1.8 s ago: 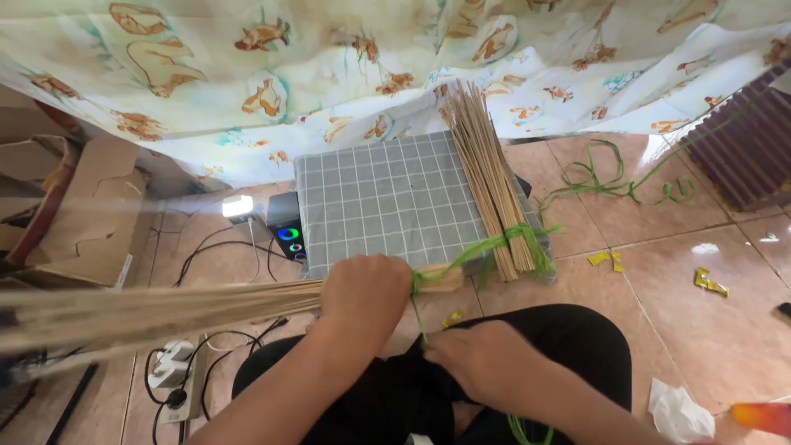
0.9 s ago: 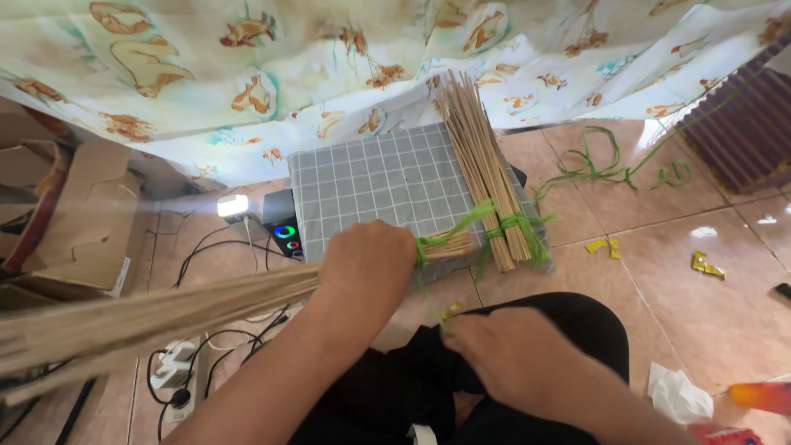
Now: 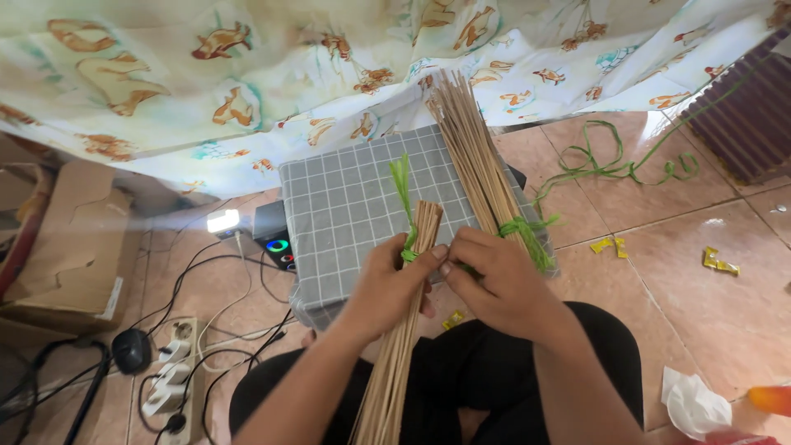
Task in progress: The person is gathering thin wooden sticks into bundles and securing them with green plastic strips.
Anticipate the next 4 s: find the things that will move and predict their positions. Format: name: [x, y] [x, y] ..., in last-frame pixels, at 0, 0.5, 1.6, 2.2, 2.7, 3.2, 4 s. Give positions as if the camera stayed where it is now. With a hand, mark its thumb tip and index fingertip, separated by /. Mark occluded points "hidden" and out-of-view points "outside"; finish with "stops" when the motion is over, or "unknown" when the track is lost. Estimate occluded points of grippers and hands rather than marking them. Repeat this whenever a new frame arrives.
bundle of thin wooden sticks: [394, 352] [405, 321] [402, 324] [405, 324] [407, 333] [407, 318] [400, 315]
green plastic strip: [409, 251] [417, 240] [420, 238] [421, 237] [432, 227] [419, 233] [421, 243]
left hand: [445, 248]/[433, 265] [414, 225]/[417, 223] [406, 220]/[400, 239] [424, 244]/[426, 240] [422, 238]/[425, 233] [414, 236]/[423, 244] [413, 233]/[417, 240]
right hand: [440, 268]/[451, 280] [428, 233]/[430, 248] [412, 248]/[408, 244] [424, 220]/[424, 231] [427, 226]/[429, 218] [429, 234]/[430, 219] [415, 263]/[426, 216]

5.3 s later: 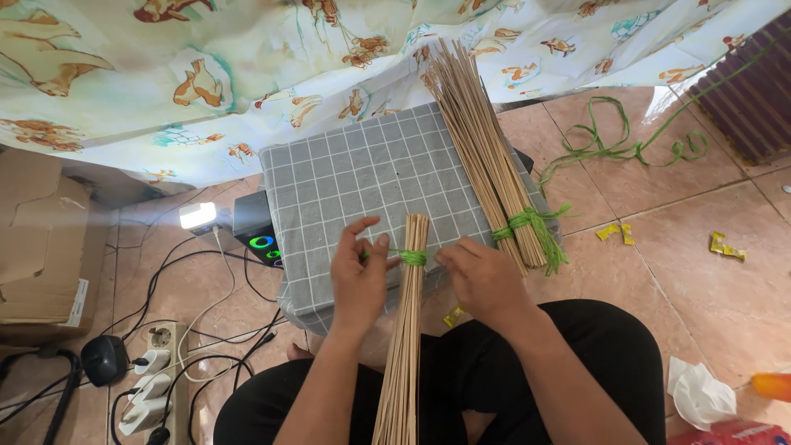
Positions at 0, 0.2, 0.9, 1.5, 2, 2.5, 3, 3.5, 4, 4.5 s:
bundle of thin wooden sticks: [404, 346] [407, 352] [505, 195] [446, 161] [442, 165] [449, 172] stops
bundle of thin wooden sticks: [497, 161] [497, 161] [497, 161] [497, 161] [497, 161] [497, 161] [497, 161] [497, 161] [504, 162] [503, 176]
green plastic strip: [414, 257] [414, 262] hidden hidden hidden [479, 238] stops
left hand: [383, 239]/[377, 219] [383, 246]/[383, 228] [284, 225]/[290, 213] [373, 264]/[362, 249] [380, 271]/[371, 266] [385, 353]/[379, 307] [401, 342]/[385, 303] [398, 339]/[375, 326] [355, 288]/[354, 280] [380, 301]/[370, 286]
right hand: [446, 258]/[440, 261] [417, 291]/[400, 281] [542, 296]/[562, 267] [464, 233]/[463, 197] [449, 228]/[449, 204] [451, 254]/[439, 233] [469, 244]/[442, 230] [475, 220]/[455, 202] [512, 219]/[528, 199] [524, 231]/[530, 212]

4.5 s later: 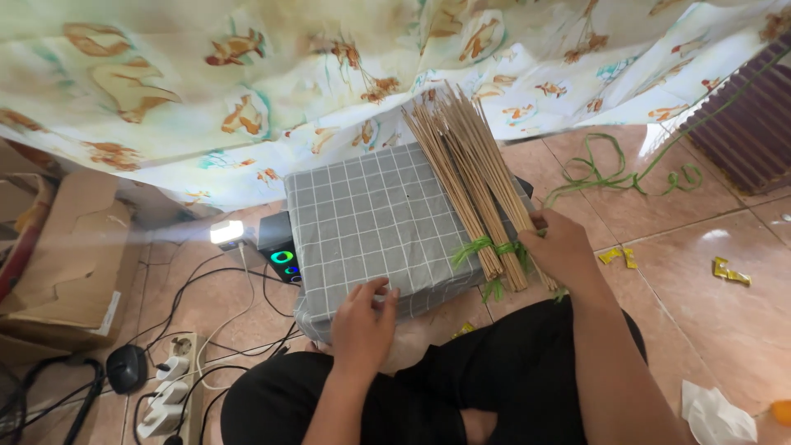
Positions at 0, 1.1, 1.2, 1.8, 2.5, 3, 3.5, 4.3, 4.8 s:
bundle of thin wooden sticks: [506, 188] [349, 208] [345, 213] [257, 187] [293, 166] [264, 168] [305, 188] [270, 199] [258, 180]
green plastic strip: hidden [425, 317] [416, 312] [405, 271] [409, 281] [410, 276] [428, 281] [398, 280] [413, 293]
left hand: [395, 295]/[386, 283] [411, 257]/[411, 257] [396, 248]/[398, 250] [375, 220]/[370, 203] [393, 219]/[392, 207] [382, 214]/[378, 211] [381, 214]/[392, 213] [351, 211]/[357, 208] [356, 209]/[373, 227]
right hand: [525, 235]/[531, 220] [429, 317]/[422, 269] [429, 324]/[422, 270] [443, 247]/[424, 219] [422, 268]/[419, 263] [424, 279]/[412, 256] [449, 249]/[445, 222] [462, 374]/[424, 326] [399, 267]/[386, 254]

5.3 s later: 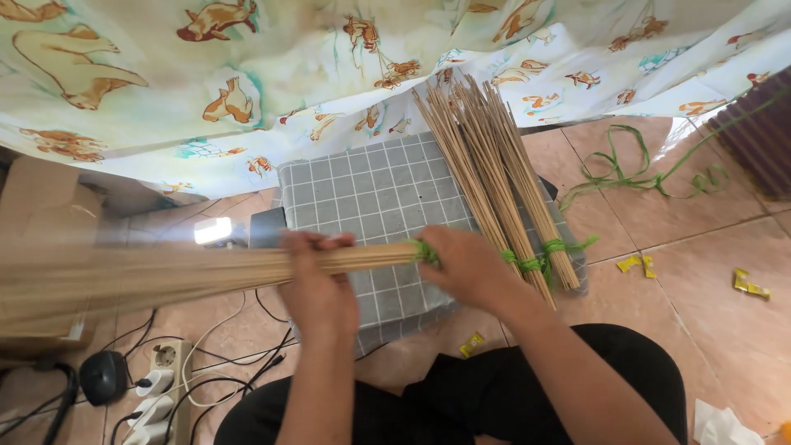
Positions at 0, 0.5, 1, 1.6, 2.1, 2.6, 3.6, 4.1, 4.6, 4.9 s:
bundle of thin wooden sticks: [216, 272] [211, 252] [164, 289] [300, 145] [379, 215] [369, 220] [379, 215] stops
bundle of thin wooden sticks: [530, 192] [530, 192] [530, 192] [530, 192] [530, 192] [530, 192] [530, 192] [530, 192] [529, 192] [575, 175]
green plastic strip: [428, 252] [433, 282] [461, 220] [471, 241] [470, 250] [468, 251] [465, 245] [457, 243] stops
green plastic strip: [555, 246] [555, 246] [555, 246] [555, 246] [555, 246] [555, 246] [555, 246] [555, 246] [557, 243] [624, 259]
left hand: [284, 231]/[312, 244] [310, 229]/[335, 245] [224, 240]/[260, 250] [405, 225]/[399, 234] [405, 270]/[412, 292] [384, 222]/[382, 240] [382, 249]/[358, 232] [380, 254]/[364, 240] [392, 251]/[381, 247] [390, 258]/[379, 243]
right hand: [420, 260]/[425, 253] [437, 298]/[402, 249] [479, 216]/[470, 203] [482, 232]/[474, 228] [483, 247]/[473, 207] [480, 252]/[468, 215] [474, 229]/[467, 199] [455, 217]/[454, 199] [544, 248]/[561, 219] [632, 252]/[612, 220]

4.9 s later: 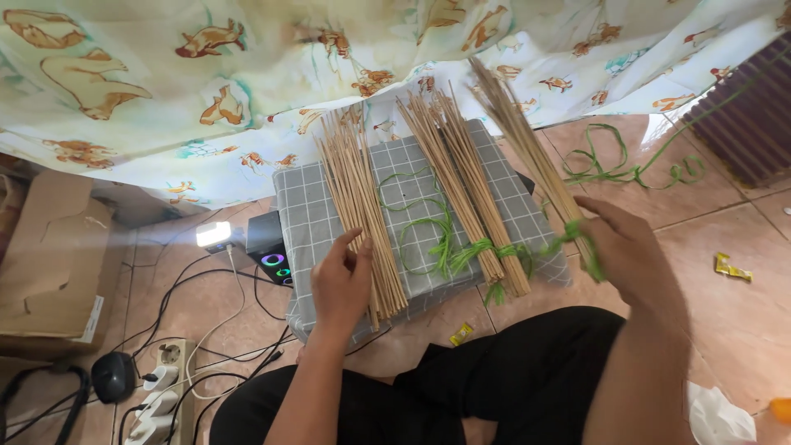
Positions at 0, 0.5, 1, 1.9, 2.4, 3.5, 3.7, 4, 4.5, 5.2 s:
bundle of thin wooden sticks: [535, 163] [295, 242] [262, 228] [243, 204] [290, 227] [245, 211] [226, 233] [176, 282] [214, 242] [318, 253]
green plastic strip: [576, 234] [444, 314] [386, 313] [373, 300] [385, 303] [400, 301] [399, 293] [421, 273] [434, 213] [434, 213]
left hand: [368, 245]/[359, 233] [406, 252]/[415, 237] [337, 248]/[359, 239] [327, 236]/[342, 245] [344, 234]/[347, 237] [345, 245]/[380, 266] [339, 243]/[357, 254] [250, 252]/[278, 263] [305, 245]/[339, 269] [330, 253]/[331, 262]
right hand: [587, 228]/[571, 202] [454, 289]/[430, 292] [402, 311]/[396, 303] [387, 305]/[378, 298] [407, 295]/[402, 284] [383, 309]/[376, 297] [381, 314]/[380, 266] [413, 278]/[413, 273] [365, 304]/[375, 254] [440, 246]/[452, 213]

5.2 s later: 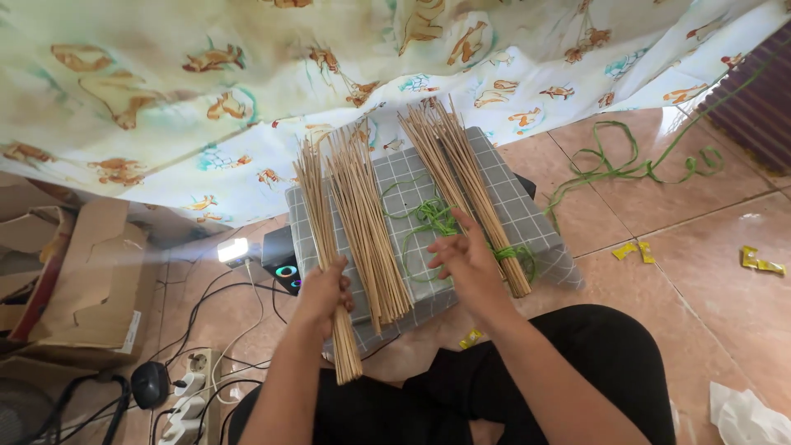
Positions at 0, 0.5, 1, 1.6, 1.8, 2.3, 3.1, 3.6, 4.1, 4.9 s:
bundle of thin wooden sticks: [326, 253] [335, 224] [339, 227] [324, 220] stops
bundle of thin wooden sticks: [478, 200] [478, 200] [478, 200] [483, 199] [505, 186] [519, 220] [245, 206] [231, 217] [282, 220] [233, 237]
green plastic strip: [509, 253] [509, 253] [509, 253] [507, 254] [529, 257] [582, 300] [408, 300] [379, 292] [408, 301] [406, 304]
left hand: [340, 256]/[342, 265] [348, 238]/[320, 242] [335, 248]/[322, 247] [340, 247]/[335, 244] [344, 248]/[336, 245] [355, 241]/[352, 236] [351, 235]/[372, 244] [326, 231]/[340, 240] [349, 242]/[362, 250] [334, 244]/[360, 267]
right hand: [441, 245]/[453, 214] [457, 228]/[467, 203] [535, 204]/[530, 183] [499, 237]/[510, 223] [528, 215]/[530, 212] [566, 263]/[536, 219] [422, 297]/[422, 291] [401, 303]/[394, 280] [439, 263]/[439, 239] [388, 307]/[394, 274]

